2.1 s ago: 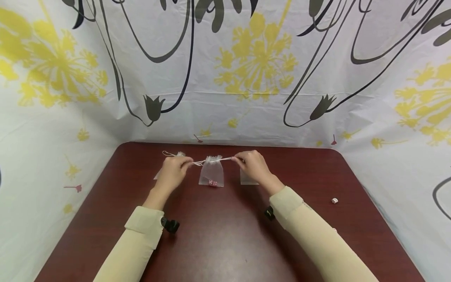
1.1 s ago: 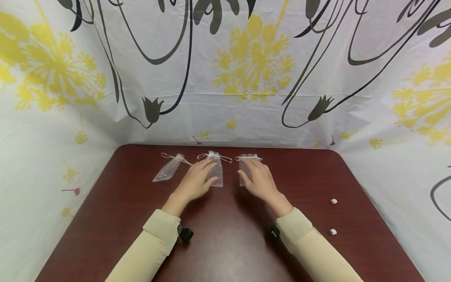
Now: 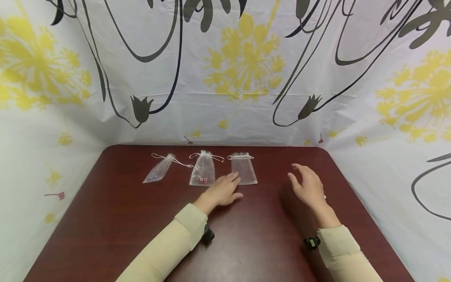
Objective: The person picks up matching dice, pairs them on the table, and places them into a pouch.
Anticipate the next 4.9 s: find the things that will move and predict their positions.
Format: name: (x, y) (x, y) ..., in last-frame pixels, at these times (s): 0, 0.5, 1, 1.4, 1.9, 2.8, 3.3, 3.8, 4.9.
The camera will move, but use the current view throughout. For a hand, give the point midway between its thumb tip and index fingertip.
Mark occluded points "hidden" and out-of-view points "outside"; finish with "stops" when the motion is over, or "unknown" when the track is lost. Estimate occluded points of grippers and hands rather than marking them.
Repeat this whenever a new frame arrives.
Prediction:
small white die: (325, 197) (325, 197) (325, 197) (321, 194) (317, 191) (253, 187) (245, 194) (239, 201) (239, 202)
right hand: (295, 170) (316, 178) (326, 186) (324, 194) (318, 192) (255, 187) (245, 196) (240, 203) (281, 194)

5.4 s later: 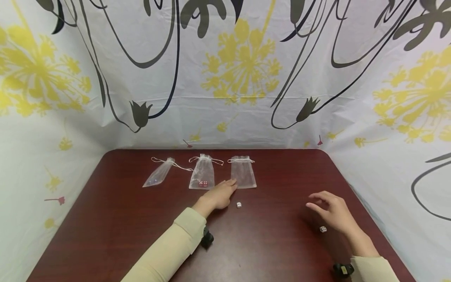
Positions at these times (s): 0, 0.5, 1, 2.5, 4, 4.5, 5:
small white die: (323, 229) (323, 229) hidden (299, 203) hidden (248, 205) (248, 205)
left hand: (237, 191) (236, 190) (237, 190) (237, 190) (239, 187) (237, 171) (236, 171)
right hand: (312, 202) (323, 211) (322, 223) (298, 206) (248, 205) (249, 176) (250, 168)

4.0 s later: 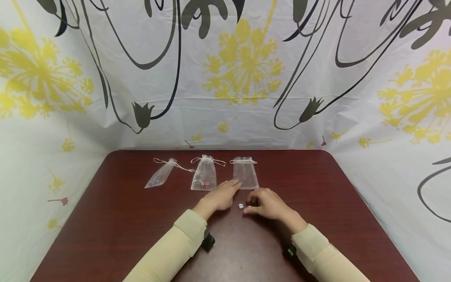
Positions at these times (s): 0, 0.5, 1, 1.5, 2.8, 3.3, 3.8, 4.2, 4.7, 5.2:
sheer white drawstring pouch: (245, 173) (245, 173) (244, 173) (244, 174) (236, 170) (230, 176) (227, 171) (224, 168) (217, 168) (215, 165)
left hand: (241, 189) (239, 173) (238, 172) (240, 172) (231, 171) (225, 178) (220, 168) (217, 157) (211, 159) (211, 156)
right hand: (250, 207) (251, 177) (253, 170) (256, 169) (265, 170) (250, 169) (243, 166) (238, 160) (230, 161) (241, 173)

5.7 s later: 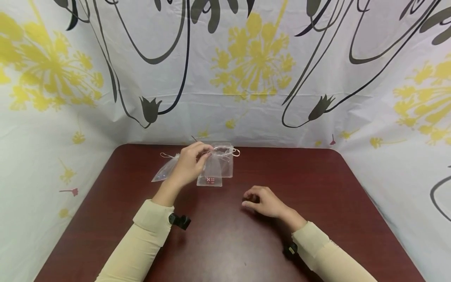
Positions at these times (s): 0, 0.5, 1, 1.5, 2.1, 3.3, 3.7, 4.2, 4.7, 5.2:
sheer white drawstring pouch: (221, 161) (222, 164) (222, 164) (222, 166) (228, 168) (220, 168) stops
small white die: (246, 204) (246, 204) (248, 190) (251, 160) (231, 152) (219, 182) stops
small white die: (256, 206) (256, 206) (256, 206) (256, 206) (256, 206) (256, 206) (256, 207) (256, 207) (257, 192) (255, 162)
left hand: (216, 152) (217, 154) (217, 156) (218, 158) (224, 160) stops
right hand: (247, 201) (249, 207) (250, 193) (252, 163) (232, 155) (258, 191) (258, 207) (258, 210) (259, 194) (257, 165)

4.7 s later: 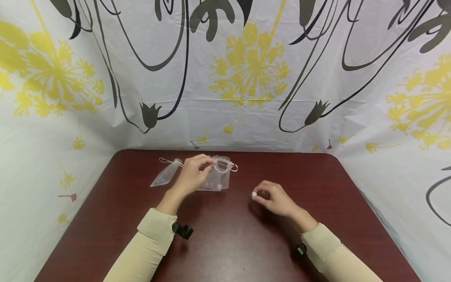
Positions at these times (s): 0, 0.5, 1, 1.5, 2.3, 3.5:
small white die: (219, 186) (219, 187) (226, 190) (223, 190) (229, 186) hidden
small white die: (254, 194) (252, 165) (232, 162) (217, 190) (224, 187) hidden
right hand: (257, 197) (254, 168) (235, 166) (233, 166) (241, 166) unknown

